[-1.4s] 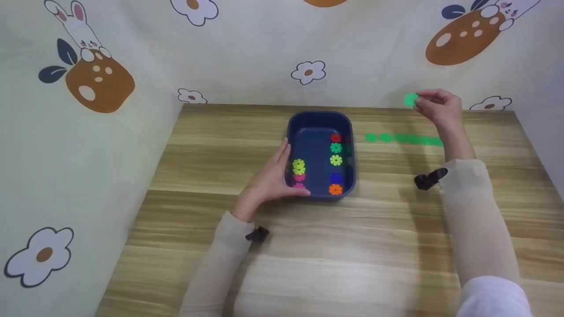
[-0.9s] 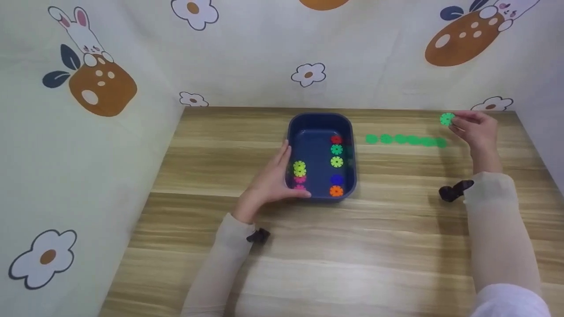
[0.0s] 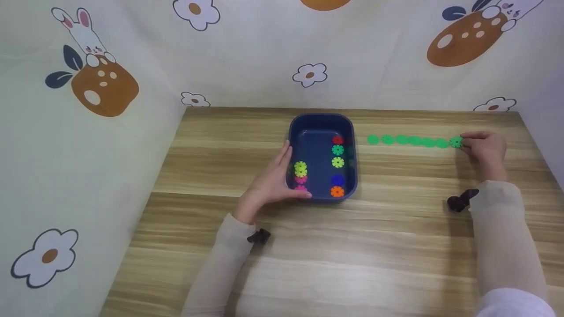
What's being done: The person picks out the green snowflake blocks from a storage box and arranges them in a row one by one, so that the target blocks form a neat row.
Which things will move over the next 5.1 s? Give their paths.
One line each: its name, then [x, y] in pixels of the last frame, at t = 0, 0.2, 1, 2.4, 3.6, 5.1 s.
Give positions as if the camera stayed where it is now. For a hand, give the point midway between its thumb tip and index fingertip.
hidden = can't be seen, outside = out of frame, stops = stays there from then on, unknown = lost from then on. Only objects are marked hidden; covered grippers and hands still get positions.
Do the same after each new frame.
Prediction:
green snowflake block: [337, 151] [337, 151] [337, 151] [337, 151] [326, 154] [309, 158]
right hand: [457, 141] [456, 141] [432, 105] [340, 88] [315, 150] [305, 156]

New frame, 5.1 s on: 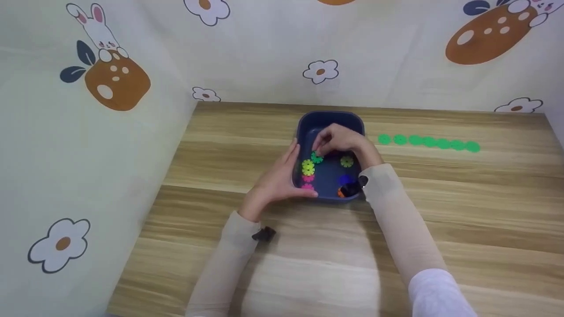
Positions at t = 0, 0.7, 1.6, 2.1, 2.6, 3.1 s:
green snowflake block: [317, 157] [325, 116] [430, 89] [478, 105] [496, 134] [487, 149]
right hand: [312, 154] [325, 113] [429, 89] [477, 104] [495, 134] [491, 149]

